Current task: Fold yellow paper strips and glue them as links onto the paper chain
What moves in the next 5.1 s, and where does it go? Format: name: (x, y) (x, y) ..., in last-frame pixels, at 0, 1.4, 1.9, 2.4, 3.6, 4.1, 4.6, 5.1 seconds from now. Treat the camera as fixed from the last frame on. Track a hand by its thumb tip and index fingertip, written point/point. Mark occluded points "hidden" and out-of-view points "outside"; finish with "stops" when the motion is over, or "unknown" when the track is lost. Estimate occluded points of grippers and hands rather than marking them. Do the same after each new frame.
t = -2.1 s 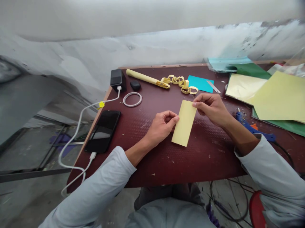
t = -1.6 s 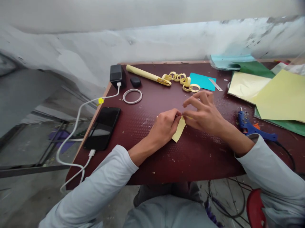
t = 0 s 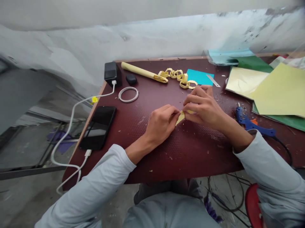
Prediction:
small yellow paper sheet: (181, 117) (182, 112) (180, 95) (181, 107) (187, 96) (182, 100) (183, 102) (189, 104)
left hand: (179, 113)/(179, 117) (179, 111)/(179, 114) (164, 99)/(165, 102) (179, 109)/(180, 111) (171, 101)/(168, 97) (180, 113)/(179, 98) (183, 115)/(180, 100) (194, 119)/(186, 97)
right hand: (183, 110)/(183, 113) (185, 107)/(187, 110) (198, 91)/(201, 95) (182, 107)/(180, 110) (193, 89)/(194, 94) (189, 92)/(190, 103) (191, 92)/(195, 103) (187, 101)/(196, 109)

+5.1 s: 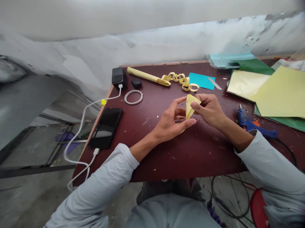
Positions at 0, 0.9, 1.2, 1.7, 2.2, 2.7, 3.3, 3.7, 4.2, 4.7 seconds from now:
small yellow paper sheet: (191, 106) (184, 116) (182, 116) (180, 117) (183, 122) stops
left hand: (196, 121)/(188, 99) (186, 112)/(184, 108) (185, 110)/(183, 108) (177, 100)/(186, 110) (187, 114)/(184, 114) (185, 111)/(183, 112) (189, 115)/(185, 116) (187, 112)/(184, 112) (190, 116)/(185, 118) (190, 115)/(181, 119)
right hand: (189, 103)/(198, 111) (190, 99)/(193, 100) (195, 95)/(190, 99) (187, 106)/(190, 109) (192, 99)/(198, 108) (188, 107)/(192, 108) (193, 103)/(194, 105) (188, 110)/(192, 110) (192, 102)/(197, 102) (187, 105)/(184, 100)

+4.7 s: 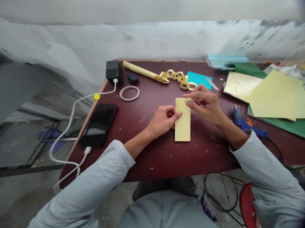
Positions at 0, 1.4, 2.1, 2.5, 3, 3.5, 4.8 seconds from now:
small yellow paper sheet: (183, 119) (184, 121) (181, 126) stops
left hand: (189, 113)/(179, 117) (181, 111)/(173, 116) (171, 114)/(170, 112) (172, 115)/(174, 116) (176, 120)/(177, 118) (176, 124)/(178, 117) (175, 121)/(179, 119)
right hand: (186, 103)/(183, 98) (187, 107)/(186, 104) (183, 113)/(180, 107) (184, 111)/(184, 108) (185, 111)/(187, 111) (185, 110)/(186, 111) (184, 116)/(183, 120)

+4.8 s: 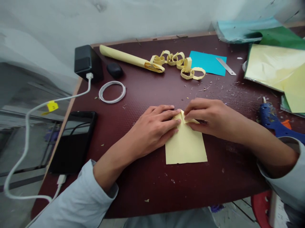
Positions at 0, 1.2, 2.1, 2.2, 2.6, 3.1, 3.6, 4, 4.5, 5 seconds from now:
left hand: (176, 129)/(181, 124) (173, 129)/(183, 124) (174, 131)/(183, 125) (174, 131)/(183, 125) (176, 131)/(182, 126) (176, 131)/(182, 126) (174, 131)/(182, 126) (173, 133)/(182, 127) (177, 136)/(184, 129) (177, 134)/(184, 129)
right hand: (189, 121)/(188, 126) (191, 124)/(191, 133) (191, 125)/(192, 132) stops

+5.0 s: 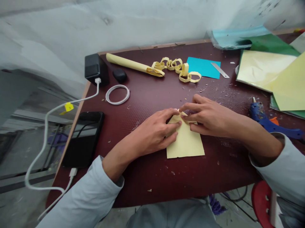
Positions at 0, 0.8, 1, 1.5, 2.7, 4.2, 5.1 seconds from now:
small yellow paper sheet: (184, 134) (184, 135) (184, 134) (184, 134) (185, 134) (188, 136) (195, 133)
left hand: (176, 131)/(182, 127) (175, 131)/(181, 126) (170, 127)/(172, 130) (171, 123)/(173, 126) (179, 132)/(181, 128) (182, 134)/(180, 123) (184, 135)/(184, 120)
right hand: (188, 124)/(188, 126) (187, 125)/(186, 125) (188, 125)/(186, 126) (188, 126)/(184, 126) (188, 117)/(192, 121) (186, 118)/(193, 119) (190, 115)/(191, 117)

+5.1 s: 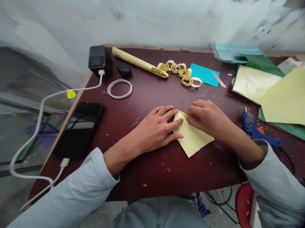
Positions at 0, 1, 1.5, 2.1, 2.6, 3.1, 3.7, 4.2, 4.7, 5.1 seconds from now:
right hand: (188, 116)/(189, 119) (189, 123)/(184, 124) (189, 127)/(184, 127) (189, 131)/(184, 128) (193, 132)/(184, 127) (193, 135)/(183, 128) (192, 136)/(185, 130) stops

